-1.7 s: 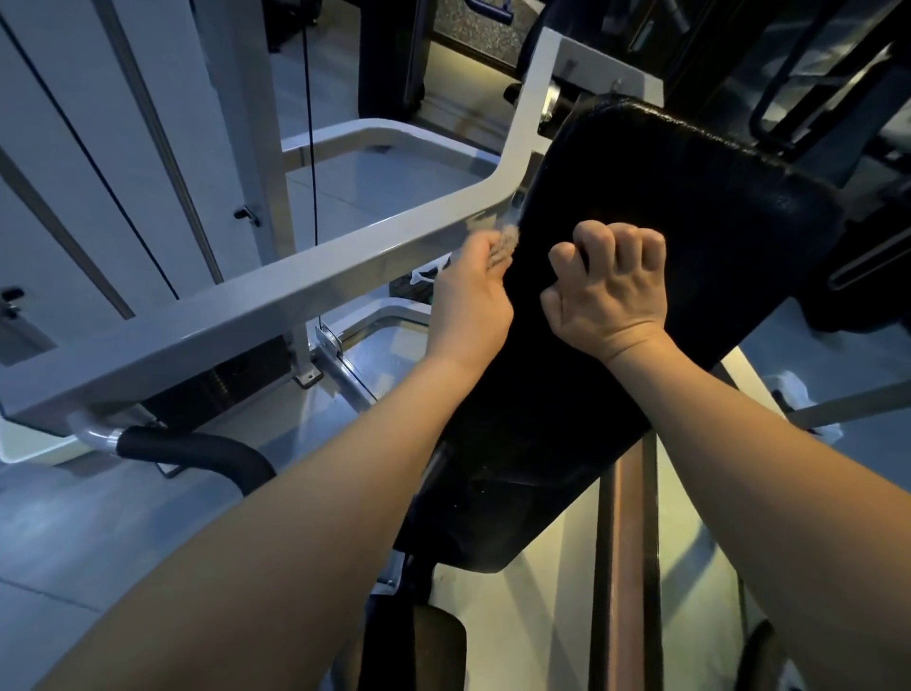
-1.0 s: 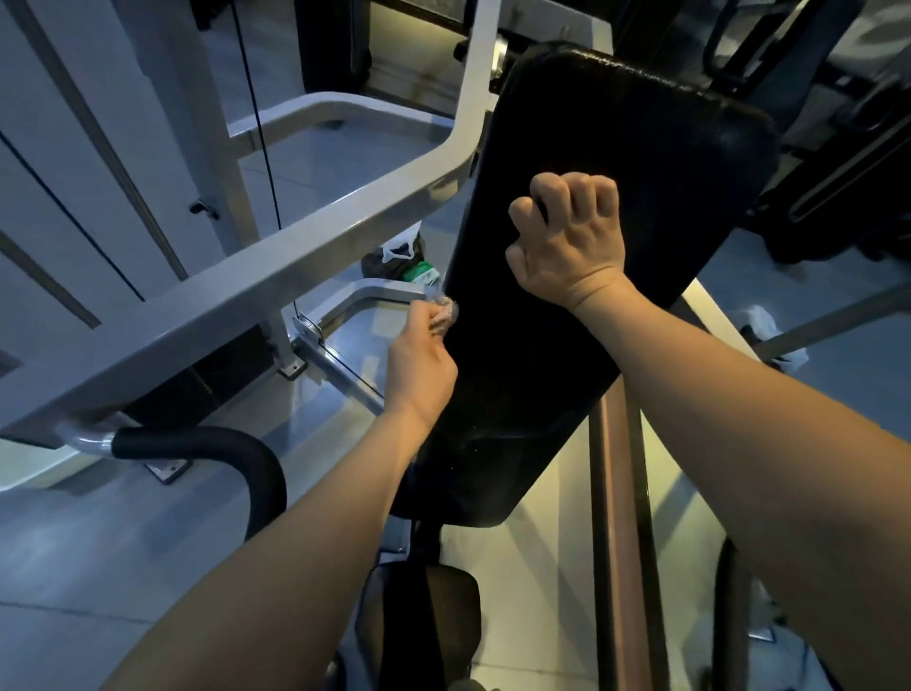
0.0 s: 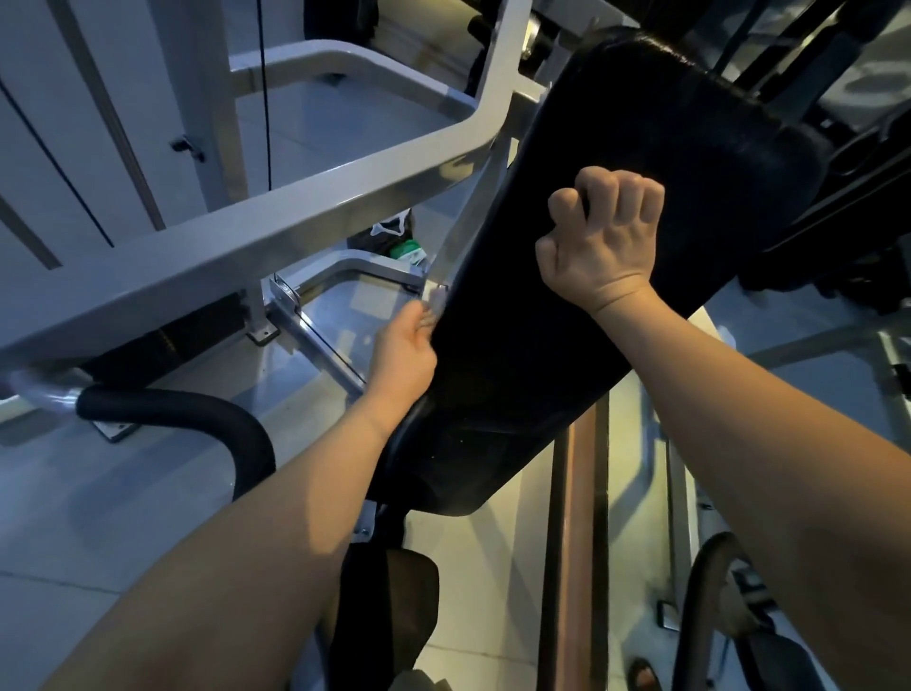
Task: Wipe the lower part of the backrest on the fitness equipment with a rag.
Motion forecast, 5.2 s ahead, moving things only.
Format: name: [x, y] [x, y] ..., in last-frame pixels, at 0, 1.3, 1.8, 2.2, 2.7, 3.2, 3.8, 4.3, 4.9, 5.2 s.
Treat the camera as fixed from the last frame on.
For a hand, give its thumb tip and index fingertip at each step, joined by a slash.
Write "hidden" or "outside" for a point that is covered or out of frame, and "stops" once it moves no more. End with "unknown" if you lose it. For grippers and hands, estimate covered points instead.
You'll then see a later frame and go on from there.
small beige rag: [428, 313] [437, 330] [437, 460] [524, 473] [588, 170] [598, 250] [565, 378] [500, 421] [514, 424] [526, 433]
left hand: [417, 340]/[437, 329] [425, 355]/[438, 331] [442, 450]/[450, 447] [490, 445]/[524, 466] [453, 332]/[461, 348] [439, 376]/[450, 387] [402, 404]/[405, 402] [407, 397]/[425, 386] [406, 394]/[413, 375] [402, 385]/[408, 371]
right hand: [559, 232]/[569, 205] [557, 232]/[571, 206] [477, 459]/[471, 443] [526, 476]/[526, 450] [590, 219]/[581, 185] [585, 273]/[577, 261] [556, 406]/[557, 385] [506, 433]/[497, 429] [519, 436]/[512, 426] [531, 446]/[531, 435]

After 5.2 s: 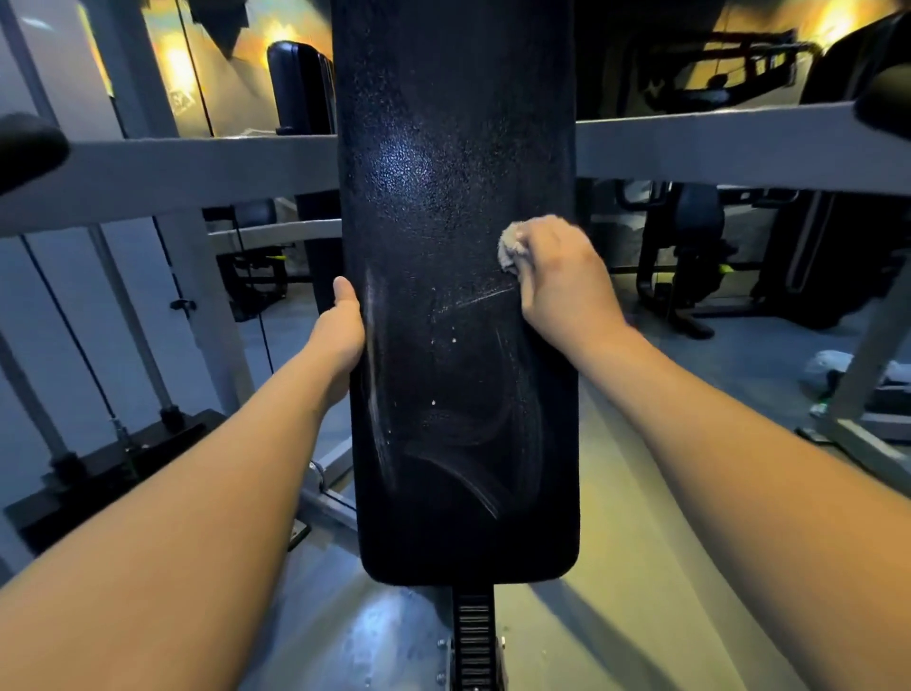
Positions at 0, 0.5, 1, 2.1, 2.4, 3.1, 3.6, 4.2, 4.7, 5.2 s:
small beige rag: [511, 246] [516, 221] [469, 286] [438, 427] [477, 282] [526, 214] [504, 167] [526, 263] [532, 236] [537, 253]
left hand: [340, 274]/[369, 313] [338, 276]/[356, 310] [339, 274]/[356, 310] [338, 276]/[361, 312] [338, 275]/[346, 310] [477, 220]/[459, 173] [469, 224]/[456, 176] [458, 230]/[451, 182] [459, 233]/[452, 182] [462, 236]/[452, 186]
right hand: [529, 260]/[524, 257] [514, 238]/[527, 229] [485, 294]/[480, 300] [450, 439]/[445, 444] [498, 291]/[487, 292] [547, 228]/[538, 220] [522, 182]/[515, 178] [533, 248]/[532, 227] [536, 245]/[551, 232] [557, 267]/[547, 240]

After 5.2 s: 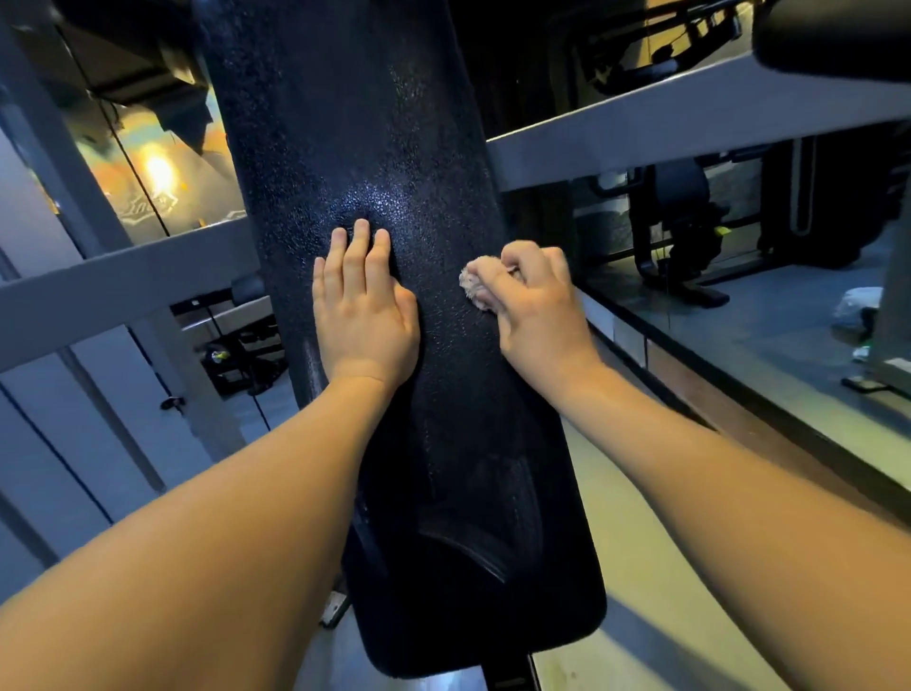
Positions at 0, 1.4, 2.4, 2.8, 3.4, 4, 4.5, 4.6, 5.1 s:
small beige rag: [477, 284] [520, 265] [527, 304] [516, 315] [509, 337] [512, 363] [542, 344] [549, 355] [548, 369]
left hand: [393, 285]/[371, 236] [444, 281]/[416, 237] stops
right hand: [502, 293]/[483, 268] [523, 276]/[514, 264] [523, 319]/[513, 293] [531, 329]/[517, 297] [525, 359]/[507, 327] [533, 382]/[517, 348] [546, 338]/[534, 321] [548, 355]/[528, 348] [546, 384]/[536, 375]

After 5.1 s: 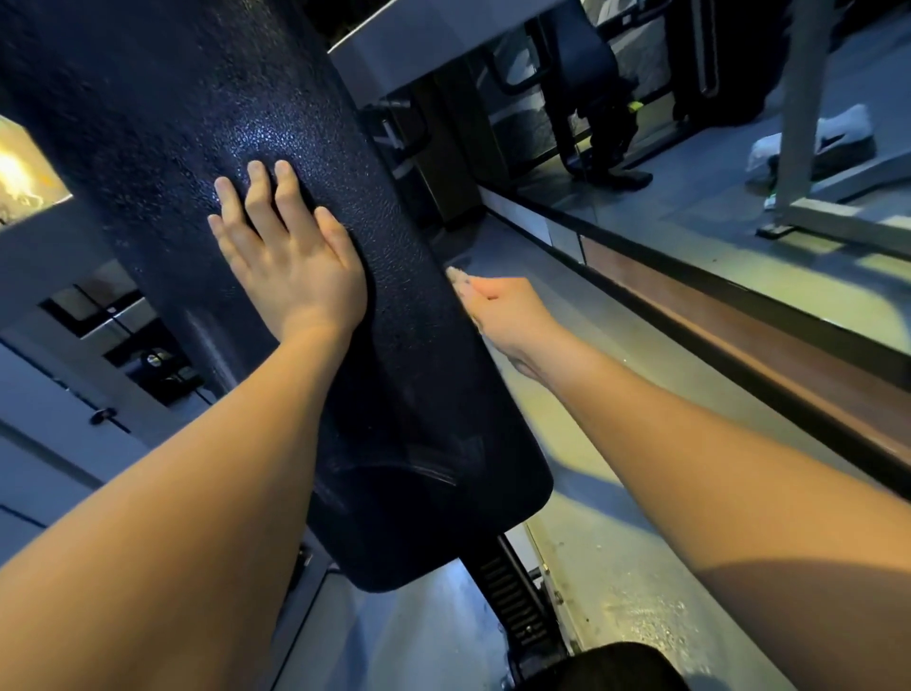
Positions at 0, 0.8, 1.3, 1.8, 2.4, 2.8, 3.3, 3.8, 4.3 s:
small beige rag: [455, 278] [520, 400] [516, 393] [532, 424] [548, 446] [505, 373] [398, 274] [385, 388] [316, 216]
left hand: [314, 213]/[269, 168] [316, 212]/[269, 167] [314, 212]/[270, 169] [316, 213]/[269, 167] [316, 213]/[273, 170] [316, 213]/[274, 170] [276, 241]/[260, 201] [256, 310]/[227, 249] [258, 311]/[226, 250]
right hand: [455, 293]/[447, 287] [518, 399]/[503, 420] [509, 381]/[503, 399] [523, 418]/[512, 431] [540, 440]/[536, 474] [496, 364]/[521, 396] [397, 274]/[387, 279] [398, 384]/[382, 378] [325, 222]/[346, 205]

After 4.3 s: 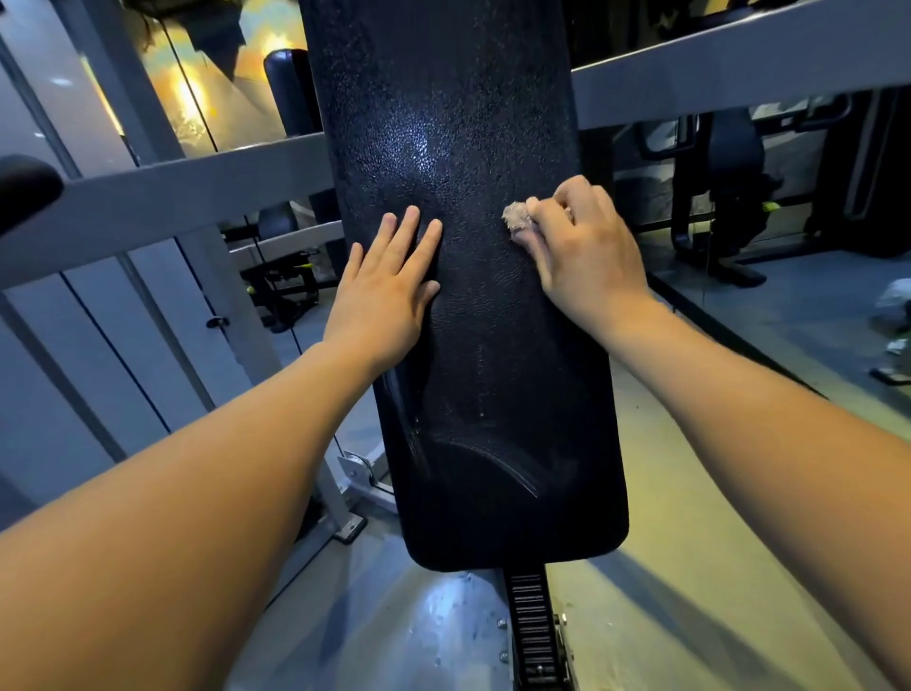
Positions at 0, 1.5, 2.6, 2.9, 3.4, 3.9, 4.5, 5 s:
small beige rag: [520, 218] [475, 242] [417, 196] [381, 336] [364, 289] [362, 293] [383, 285] [388, 319]
left hand: [431, 280]/[428, 222] [430, 278]/[429, 217] [358, 325]/[365, 269] [333, 350]/[335, 310] [345, 366]/[363, 348] [338, 342]/[354, 334] [351, 290]/[364, 289] [339, 321]/[379, 300]
right hand: [527, 225]/[547, 217] [488, 244]/[486, 238] [419, 189]/[438, 194] [384, 337]/[403, 334] [378, 285]/[377, 286] [366, 297]/[379, 289] [428, 262]/[413, 248] [410, 291]/[408, 303]

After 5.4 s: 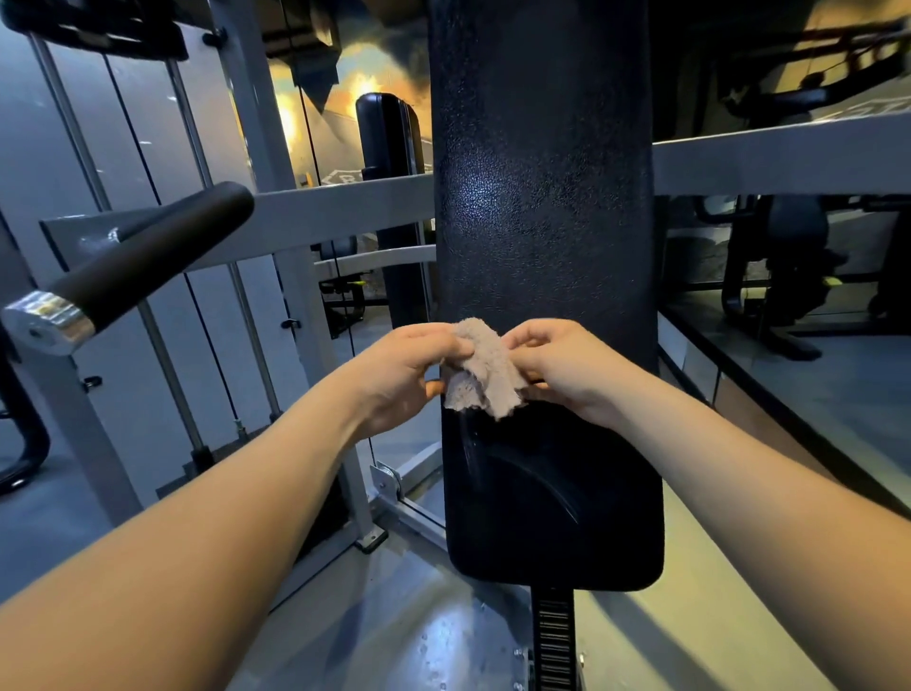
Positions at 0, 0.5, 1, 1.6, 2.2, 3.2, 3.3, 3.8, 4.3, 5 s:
small beige rag: [483, 369] [471, 359] [483, 350] [482, 243] [460, 344] [444, 390] [451, 413] [453, 444] [456, 437] [457, 492]
left hand: [472, 356]/[487, 352] [460, 316]/[473, 335] [413, 295]/[441, 316] [419, 355]/[427, 349] [433, 391]/[448, 360] [440, 478]/[434, 438] [443, 483]/[434, 443] [439, 505]/[442, 461] [439, 514]/[453, 465] [437, 519]/[452, 467]
right hand: [504, 365]/[496, 358] [466, 384]/[479, 346] [474, 350]/[484, 333] [512, 252]/[488, 242] [480, 332]/[469, 342] [479, 386]/[456, 387] [482, 405]/[458, 407] [487, 439]/[470, 442] [492, 434]/[471, 435] [485, 493]/[466, 492]

